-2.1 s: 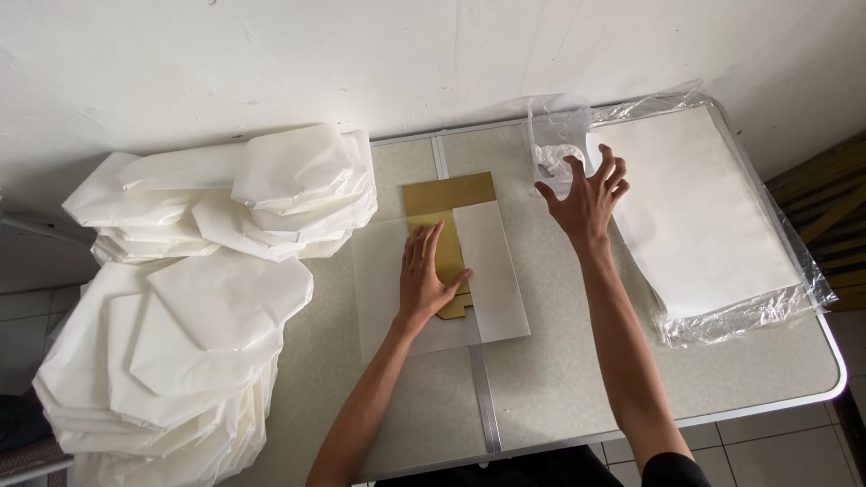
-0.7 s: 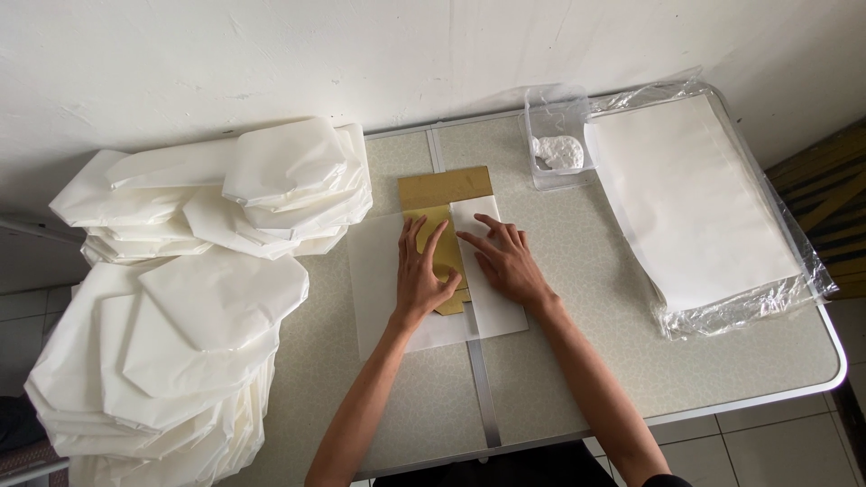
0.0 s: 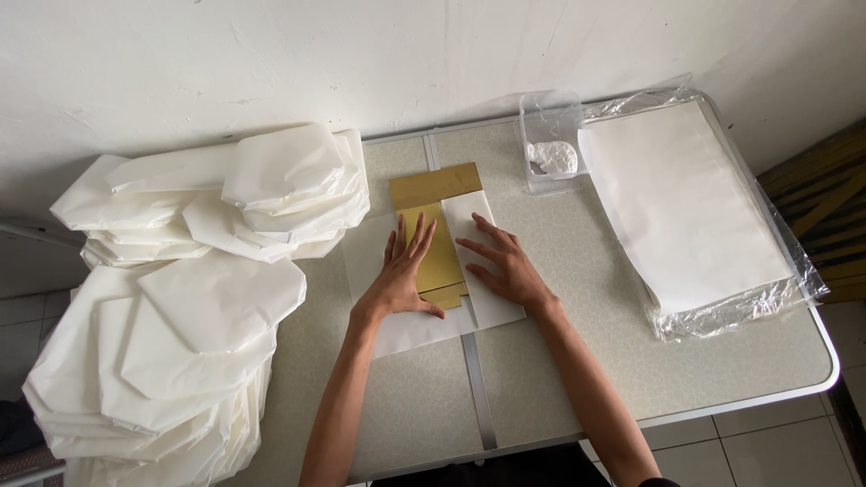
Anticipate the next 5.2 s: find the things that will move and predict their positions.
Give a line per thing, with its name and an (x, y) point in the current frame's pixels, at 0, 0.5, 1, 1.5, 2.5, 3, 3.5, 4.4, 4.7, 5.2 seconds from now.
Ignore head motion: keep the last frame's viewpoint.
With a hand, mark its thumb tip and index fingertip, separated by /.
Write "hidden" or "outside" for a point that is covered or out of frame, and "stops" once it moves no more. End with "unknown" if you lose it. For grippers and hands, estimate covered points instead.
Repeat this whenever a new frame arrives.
left hand: (448, 324)/(437, 222) (451, 262)/(433, 222) (441, 255)/(438, 226) (450, 260)/(444, 229) stops
right hand: (469, 264)/(456, 243) (477, 254)/(461, 236) (481, 254)/(461, 243) (478, 256)/(457, 252) (485, 244)/(468, 203) (481, 216)/(455, 174) (485, 246)/(462, 239) (486, 260)/(463, 258) (490, 258)/(467, 257) (545, 191)/(546, 166)

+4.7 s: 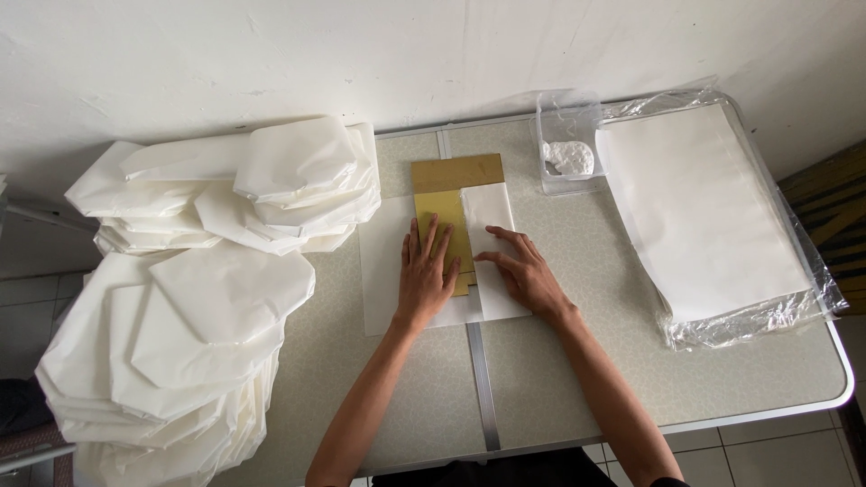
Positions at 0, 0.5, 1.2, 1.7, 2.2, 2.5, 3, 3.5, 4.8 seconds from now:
right hand: (500, 260)/(477, 258) (559, 193)/(561, 167) (554, 183)/(573, 163) (565, 185)/(566, 160) (500, 268)/(488, 256) (495, 272)/(478, 263) (497, 272)/(476, 268) (507, 270)/(480, 286) (547, 196)/(559, 164)

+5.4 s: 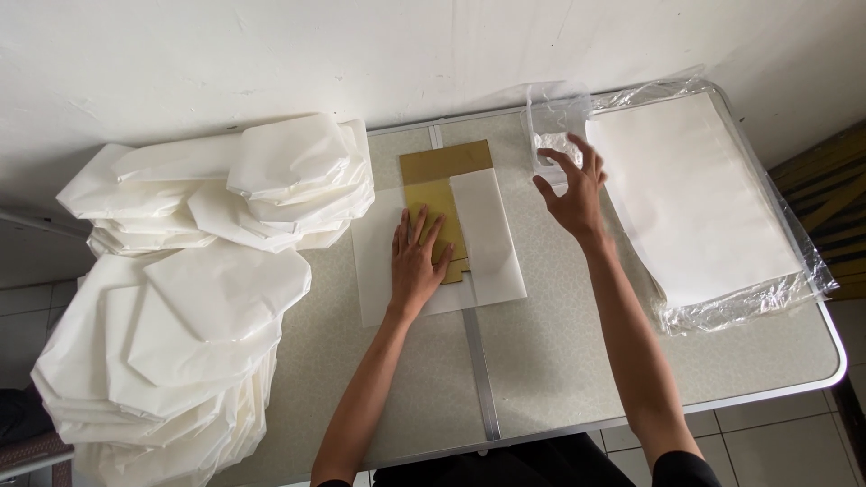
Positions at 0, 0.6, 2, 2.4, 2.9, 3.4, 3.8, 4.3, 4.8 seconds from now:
left hand: (453, 245)/(445, 217) (452, 245)/(443, 217) (451, 245)/(443, 215) (438, 234)/(431, 210) (410, 258)/(371, 249) (447, 245)/(437, 234) (417, 247)/(410, 192) (426, 245)/(398, 238) (434, 236)/(430, 215)
right hand: (535, 180)/(540, 152) (488, 262)/(480, 257) (479, 294)/(479, 288) (504, 262)/(488, 253) (478, 249)/(481, 195) stops

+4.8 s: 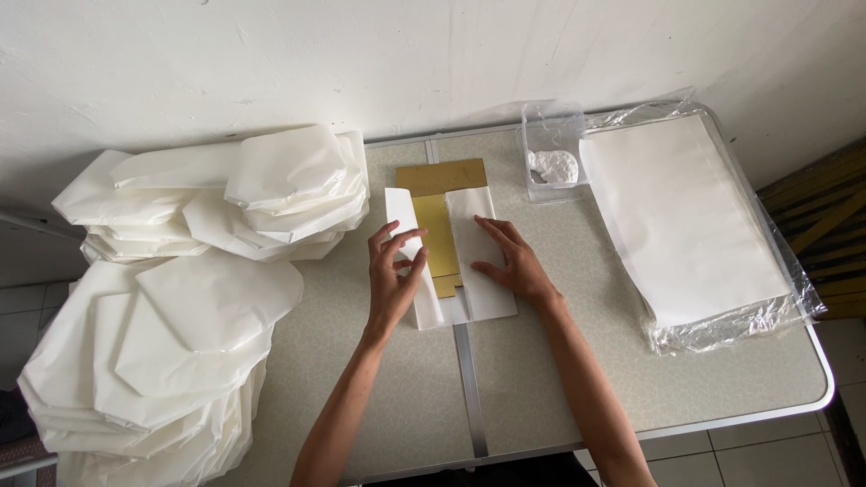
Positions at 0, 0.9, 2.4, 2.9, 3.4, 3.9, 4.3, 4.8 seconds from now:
left hand: (428, 251)/(424, 231) (468, 281)/(451, 235) (450, 222)/(446, 195) (449, 222)/(447, 192) (454, 204)/(441, 192) stops
right hand: (472, 265)/(478, 217) (472, 265)/(478, 217) (464, 214)/(455, 182) (463, 219)/(454, 185) (451, 232)/(471, 174) (461, 315)/(488, 228) (460, 312)/(477, 233) (421, 368)/(404, 309)

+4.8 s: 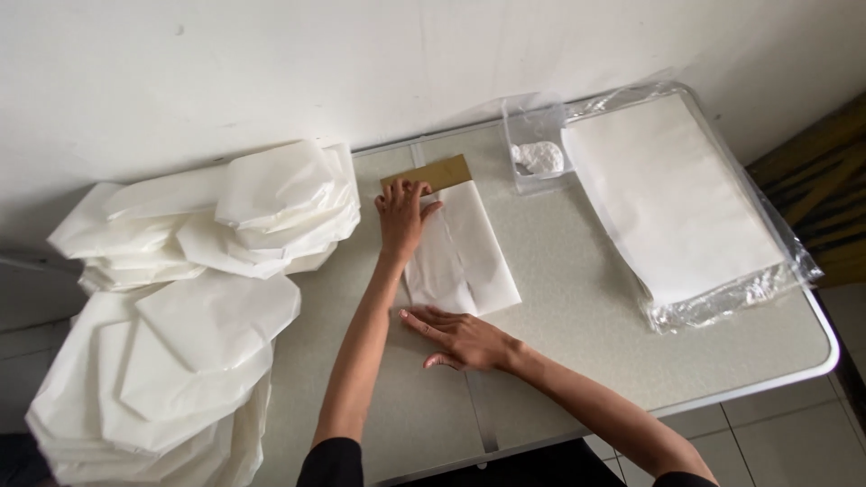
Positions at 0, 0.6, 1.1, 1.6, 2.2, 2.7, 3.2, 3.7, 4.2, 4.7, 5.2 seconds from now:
left hand: (440, 201)/(425, 192) (448, 285)/(440, 279) (446, 325)/(431, 283) (448, 327)/(427, 283) (452, 293)/(423, 279) (462, 245)/(462, 245) (462, 243)/(463, 245) (403, 298)/(427, 258) (422, 275)/(424, 251) (433, 261)/(412, 210) (449, 235)/(412, 185)
right hand: (420, 368)/(398, 311) (461, 298)/(456, 245) (492, 309)/(467, 255) (503, 305)/(466, 250) (484, 270)/(465, 217) (472, 268)/(469, 207) (492, 279)/(479, 217) (490, 272)/(479, 221) (486, 266)/(481, 246) (475, 251)/(479, 214) (444, 229)/(486, 191)

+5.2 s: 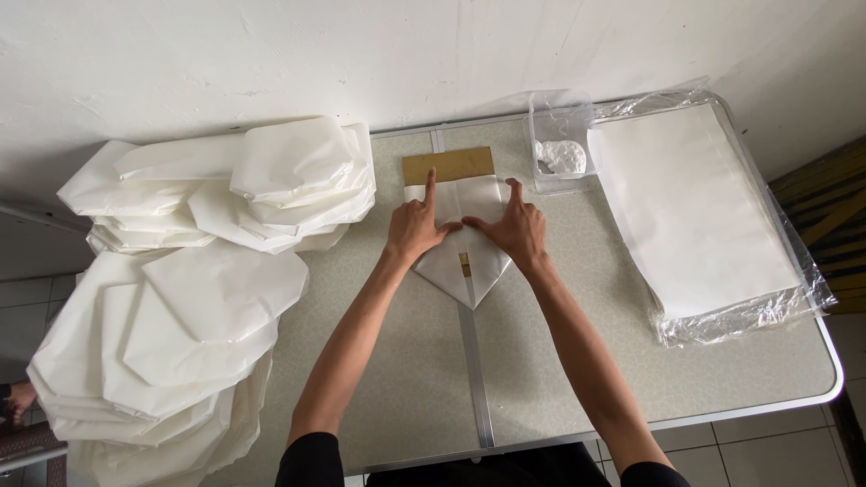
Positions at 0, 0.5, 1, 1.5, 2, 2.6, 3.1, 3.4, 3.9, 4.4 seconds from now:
left hand: (466, 226)/(433, 171) (468, 222)/(449, 165) (460, 215)/(450, 170) (468, 220)/(452, 169) (467, 219)/(450, 167) (470, 220)/(449, 167) (462, 193)/(436, 173) (449, 234)/(435, 177) (451, 237)/(437, 176) (454, 241)/(436, 179)
right hand: (461, 219)/(506, 185) (490, 237)/(511, 184) (460, 221)/(507, 179) (482, 236)/(511, 184) (486, 274)/(517, 218) (425, 277)/(474, 201) (442, 225)/(499, 165) (447, 217)/(505, 158) (446, 298)/(488, 217) (469, 304)/(516, 229)

